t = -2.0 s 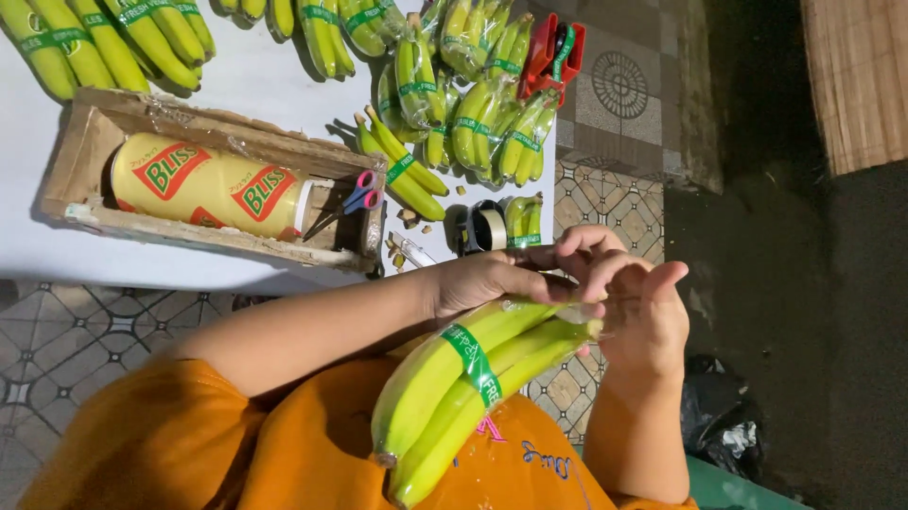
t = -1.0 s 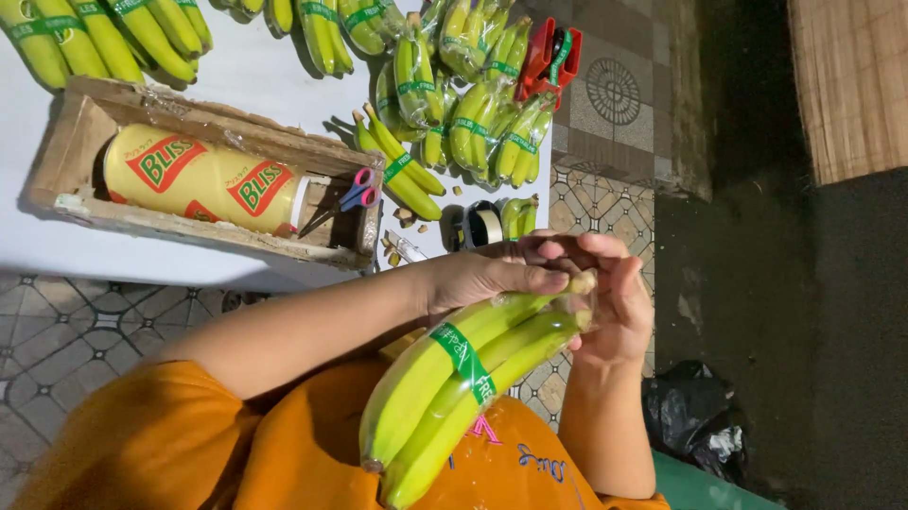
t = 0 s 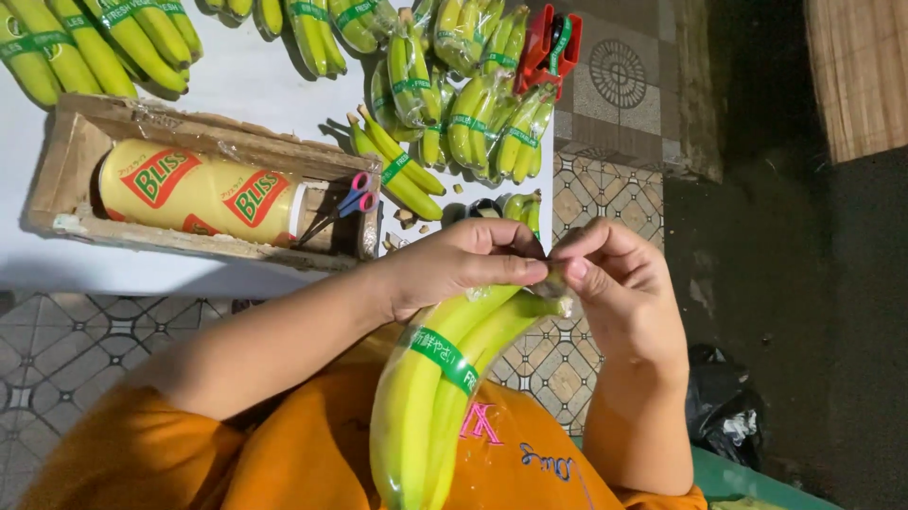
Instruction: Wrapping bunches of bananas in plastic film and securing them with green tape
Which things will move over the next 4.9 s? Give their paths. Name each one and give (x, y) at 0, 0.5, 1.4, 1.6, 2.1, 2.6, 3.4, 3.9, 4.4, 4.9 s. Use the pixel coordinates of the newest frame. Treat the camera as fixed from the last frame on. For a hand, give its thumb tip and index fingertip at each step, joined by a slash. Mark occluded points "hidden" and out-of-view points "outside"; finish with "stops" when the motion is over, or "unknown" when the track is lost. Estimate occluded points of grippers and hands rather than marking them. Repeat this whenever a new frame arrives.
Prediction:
plastic-wrapped banana bunch with green tape: (444, 371) (456, 343) (451, 355) (455, 357) (461, 370) (459, 368) (466, 382) (466, 354) (373, 345) (366, 341)
left hand: (543, 272)/(546, 265) (522, 228)/(530, 218) (513, 238)/(533, 234) (497, 228)/(532, 238) (493, 241)/(519, 243) (491, 243)/(506, 243) (473, 248)/(492, 243) (464, 277)/(461, 279) (457, 232)/(472, 251) (413, 229)/(450, 255)
right hand: (568, 262)/(563, 257) (554, 237)/(548, 237) (525, 250)/(519, 251) (511, 269)/(515, 253) (534, 269)/(520, 263) (496, 265)/(495, 260) (524, 266)/(469, 272) (498, 270)/(492, 247) (572, 328)/(531, 296) (553, 358)/(496, 277)

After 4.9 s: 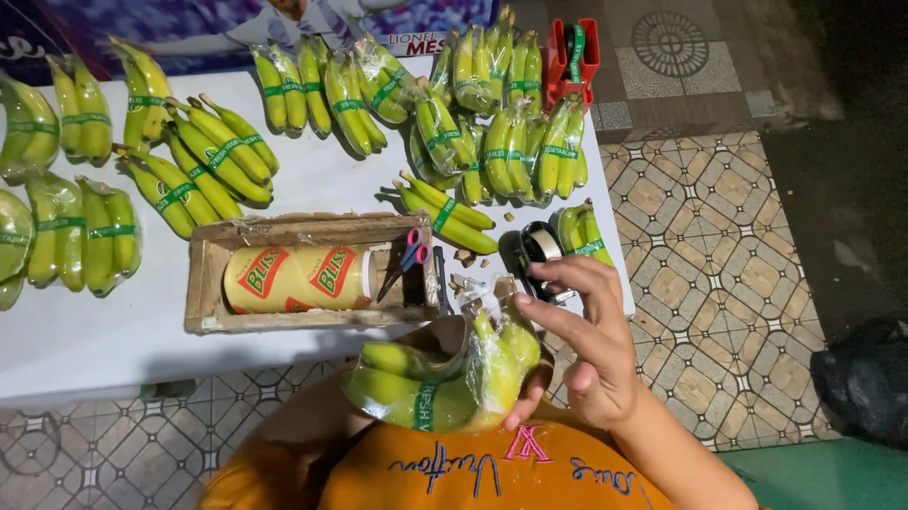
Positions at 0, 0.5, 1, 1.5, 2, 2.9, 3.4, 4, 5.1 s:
plastic-wrapped banana bunch with green tape: (443, 380) (427, 376) (430, 373) (454, 355) (447, 357) (445, 383) (460, 385) (464, 404) (473, 419)
piece of clear tape: hidden hidden hidden hidden (582, 297) (587, 329) (548, 323) (554, 337) (552, 345)
left hand: (462, 269)/(507, 283) (434, 292)/(499, 318) (454, 323)/(455, 344) (498, 297)/(495, 352) (498, 297)/(511, 336) (485, 325)/(479, 356) (510, 340)/(514, 367) (476, 317)/(499, 332) (533, 397)/(527, 374)
right hand: (583, 379)/(521, 306) (613, 246)/(601, 253) (554, 278)/(549, 289) (576, 288)/(577, 302) (586, 301)/(592, 315) (575, 338)/(610, 366) (549, 335)/(585, 360) (554, 346)/(586, 363) (559, 367)/(563, 345)

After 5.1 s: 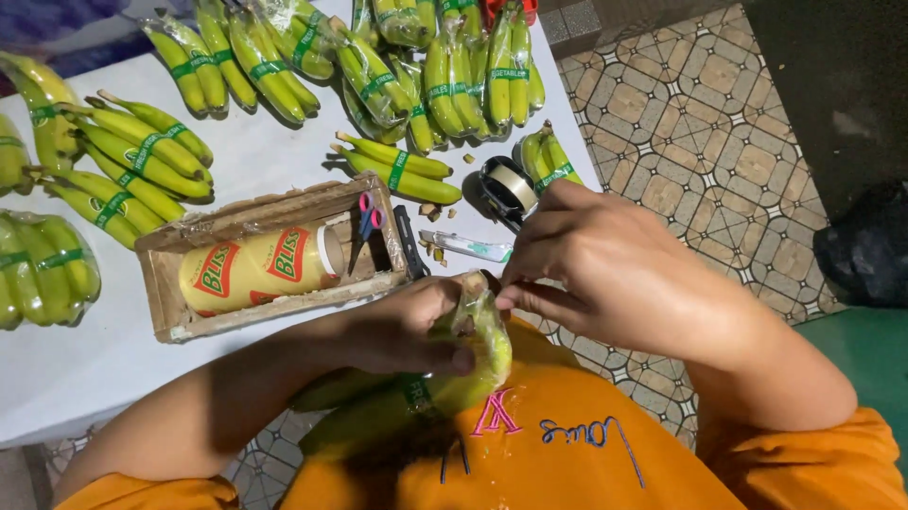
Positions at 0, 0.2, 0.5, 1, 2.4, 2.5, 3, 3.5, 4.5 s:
plastic-wrapped banana bunch with green tape: (418, 390) (421, 393) (419, 405) (457, 391) (458, 387) (452, 370) (438, 342) (447, 318) (395, 293)
left hand: (471, 357)/(479, 328) (486, 363)/(490, 330) (472, 407)/(502, 320) (488, 436)/(528, 389) (447, 303)/(502, 353) (443, 323)/(502, 369) (442, 302)/(432, 340) (451, 273)/(460, 281) (355, 295)/(376, 266)
right hand: (502, 317)/(507, 292) (502, 304)/(497, 276) (500, 296)/(488, 281) (502, 333)/(481, 323) (522, 293)/(515, 309) (506, 284)/(495, 300) (473, 216)/(464, 205) (488, 184)/(449, 160) (334, 216)/(320, 195)

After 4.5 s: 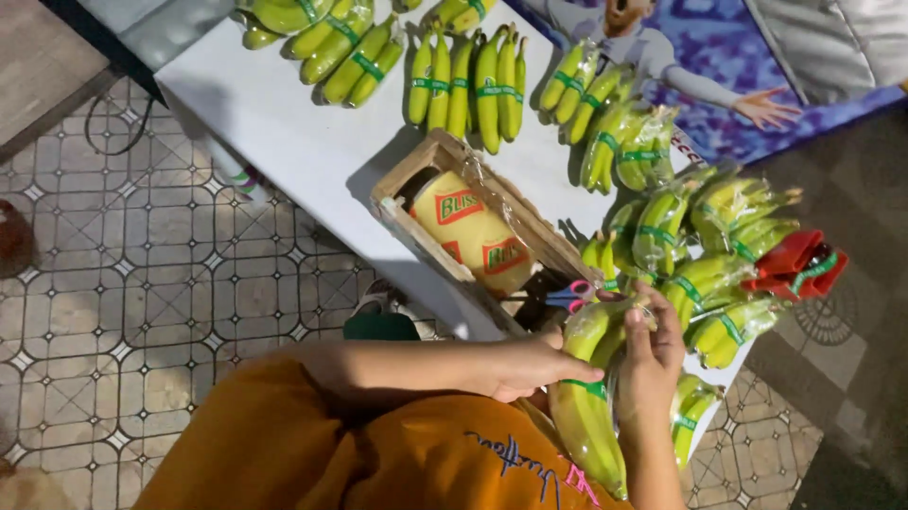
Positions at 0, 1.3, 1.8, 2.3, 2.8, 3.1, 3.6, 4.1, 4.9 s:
plastic-wrapped banana bunch with green tape: (589, 390) (336, 44) stops
pair of bananas with green tape: (428, 82) (428, 82) (435, 93) (434, 79) (409, 28) (488, 125) (498, 179) (537, 287) (538, 293)
black box cutter: hidden hidden hidden hidden hidden (586, 304) (567, 335) (570, 326) (580, 316)
left hand: (608, 380)/(584, 352) (332, 33)/outside (432, 92)/(411, 89) (439, 70)/(417, 60) outside/(428, 16) (478, 74)/(513, 127) (496, 139)/(516, 195) (548, 256)/(541, 297) (556, 262)/(538, 301)
right hand: (631, 311)/(632, 286) (517, 264)/(528, 260) (508, 318)/(526, 311) (552, 346)/(569, 355) (575, 312)/(569, 316) (577, 317)/(582, 313) (596, 250)/(604, 238) (549, 354)/(569, 341) (571, 394)/(581, 391)

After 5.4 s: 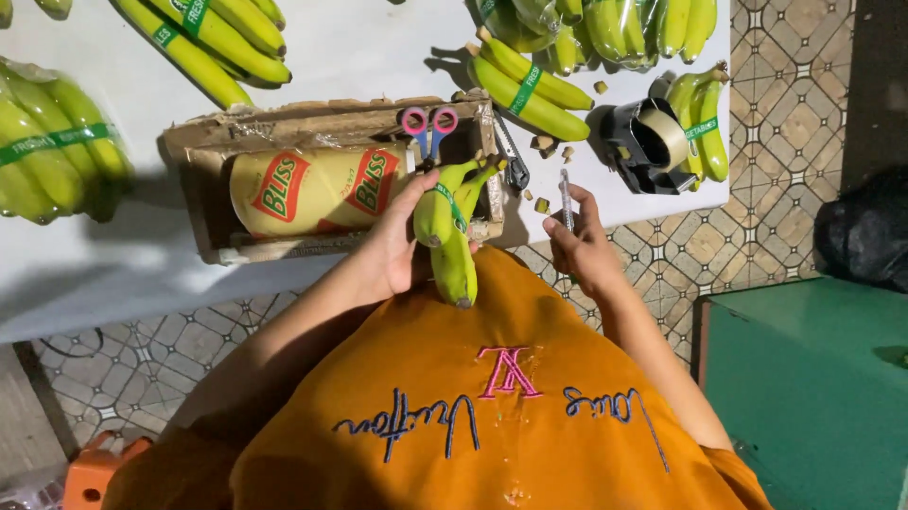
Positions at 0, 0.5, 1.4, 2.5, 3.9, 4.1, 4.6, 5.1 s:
pair of bananas with green tape: (450, 220) (442, 217) (439, 217) (435, 198) (422, 192) (441, 188) (446, 193) (435, 159)
yellow Bliss plastic film roll: (319, 190) (319, 190) (319, 190) (319, 190) (319, 190) (319, 190) (307, 199) (257, 212)
white and green utility knife: (567, 205) (526, 197) (521, 184) (565, 197) (570, 191) stops
left hand: (438, 175)/(458, 211) (428, 166)/(446, 201) (437, 152)/(461, 192) (442, 156)/(449, 185) (392, 200)/(388, 153) (225, 143)/(190, 98) (241, 128)/(234, 134) (198, 159)/(193, 167)
right hand: (548, 225)/(559, 192) (527, 220)/(535, 210) (524, 209)/(531, 209) (558, 214)/(557, 217) (445, 215)/(447, 170) (463, 207)/(449, 153) (463, 211)/(459, 171) (436, 188)/(484, 121)

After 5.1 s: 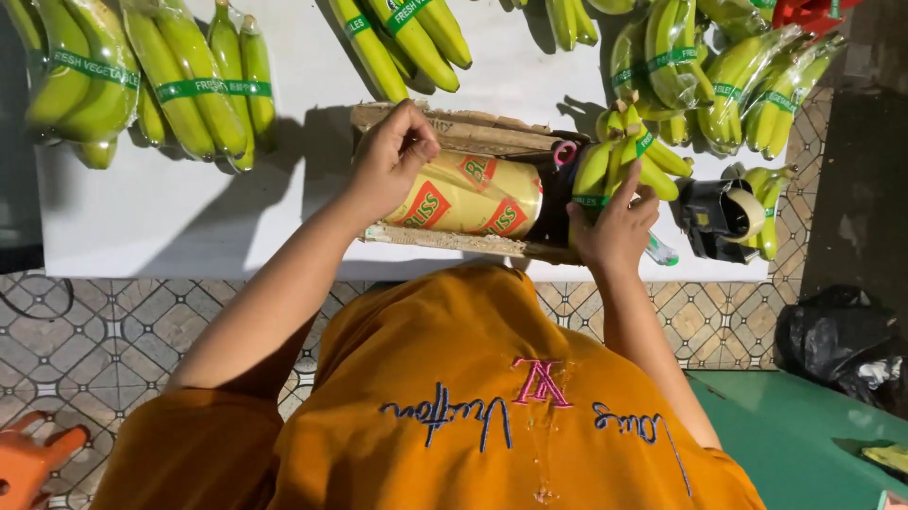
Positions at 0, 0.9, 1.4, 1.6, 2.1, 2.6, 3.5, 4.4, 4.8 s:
left hand: (439, 138)/(428, 143) (437, 141)/(428, 147) (489, 166)/(489, 170) (475, 176)/(494, 177) (466, 184)/(483, 198) (466, 185)/(471, 192) (465, 161)/(467, 159) (469, 147)/(466, 145) (470, 141)/(465, 146)
right hand: (571, 213)/(642, 166) (499, 174)/(494, 169) (515, 165)/(519, 163) (529, 157)/(517, 150) (491, 197)/(490, 192) (519, 180)/(521, 178) (556, 157)/(556, 152) (533, 159)/(530, 156) (543, 167)/(541, 165)

